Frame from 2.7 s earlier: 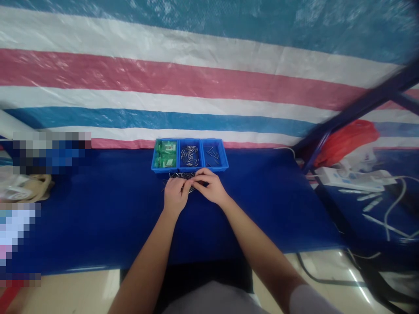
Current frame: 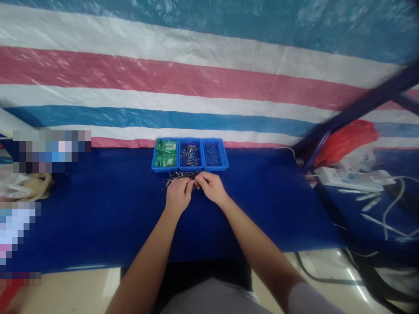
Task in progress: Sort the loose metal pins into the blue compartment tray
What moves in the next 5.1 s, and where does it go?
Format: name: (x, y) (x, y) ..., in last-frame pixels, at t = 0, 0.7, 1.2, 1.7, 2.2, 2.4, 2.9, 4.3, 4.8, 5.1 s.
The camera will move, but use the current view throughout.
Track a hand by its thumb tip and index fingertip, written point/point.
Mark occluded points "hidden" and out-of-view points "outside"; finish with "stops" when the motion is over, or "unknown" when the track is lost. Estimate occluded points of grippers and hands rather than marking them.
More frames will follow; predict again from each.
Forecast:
left hand: (191, 182)/(191, 183) (191, 182)/(192, 181) (189, 181)/(190, 182) (188, 182)/(188, 188) (188, 181)/(189, 182) (189, 181)/(189, 178) (188, 181)/(187, 183) (187, 180)/(187, 180) (187, 180)/(187, 176) (187, 180)/(187, 176)
right hand: (195, 176)/(194, 183) (194, 179)/(194, 178) (194, 177)/(195, 178) (194, 179)/(193, 177) (196, 177)/(195, 175) (195, 177)/(195, 175) (193, 180)/(192, 177) (196, 176)/(195, 177) stops

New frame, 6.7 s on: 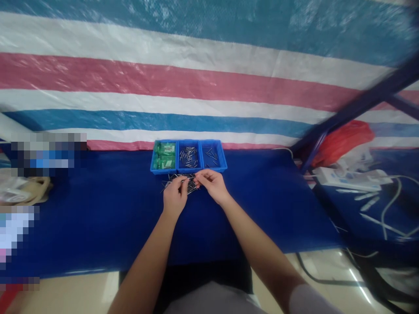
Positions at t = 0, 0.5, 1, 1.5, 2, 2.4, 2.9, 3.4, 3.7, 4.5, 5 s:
left hand: (187, 182)/(186, 178) (188, 182)/(187, 180) (188, 182)/(188, 180) (190, 184)/(191, 179) (188, 183)/(188, 183) (187, 183)/(186, 189) (187, 184)/(185, 192) (185, 183)/(184, 193) (186, 183)/(185, 192) (188, 183)/(187, 184) (187, 182)/(186, 178)
right hand: (197, 176)/(195, 176) (193, 181)/(192, 178) (192, 182)/(191, 181) (195, 178)/(193, 184) (196, 176)/(196, 185) (195, 177)/(196, 184) (195, 178)/(195, 182) (194, 179)/(193, 181) (195, 178)/(193, 180) (195, 177)/(194, 178) (196, 176)/(195, 176)

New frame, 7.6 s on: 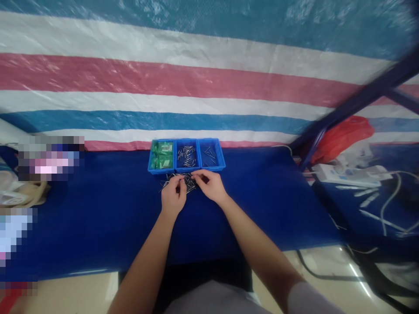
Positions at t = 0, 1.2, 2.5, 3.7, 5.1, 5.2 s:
left hand: (183, 181)/(183, 177) (184, 182)/(184, 177) (183, 182)/(185, 178) (191, 186)/(193, 181) (185, 181)/(185, 180) (185, 181)/(184, 176)
right hand: (195, 175)/(191, 173) (199, 175)/(194, 174) (195, 175)/(194, 175) (205, 167)/(202, 168) (192, 178)/(190, 177) (193, 177)/(191, 177)

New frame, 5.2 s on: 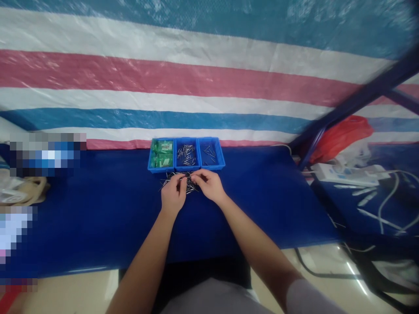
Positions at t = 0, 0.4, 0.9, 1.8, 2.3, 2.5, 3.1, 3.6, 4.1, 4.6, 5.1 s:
right hand: (192, 176)/(190, 177) (192, 175)/(191, 177) (193, 174)/(192, 174) (194, 174)/(192, 177) (192, 177)/(190, 175) (191, 178)/(189, 176) (191, 177)/(189, 180) (190, 179)/(190, 178) (193, 175)/(194, 184) (190, 179)/(190, 177) (195, 173)/(198, 188)

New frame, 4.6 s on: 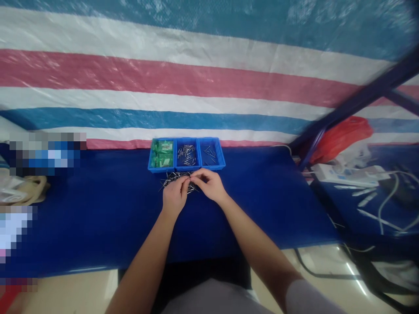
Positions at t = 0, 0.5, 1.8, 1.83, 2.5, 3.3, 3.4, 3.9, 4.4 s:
right hand: (190, 178)/(190, 177) (195, 172)/(198, 187) (190, 182)/(186, 181) (190, 182)/(186, 181) (189, 182)/(186, 180) (192, 177)/(191, 183) (192, 176)/(192, 182) (190, 180)/(188, 178) (191, 177)/(189, 177)

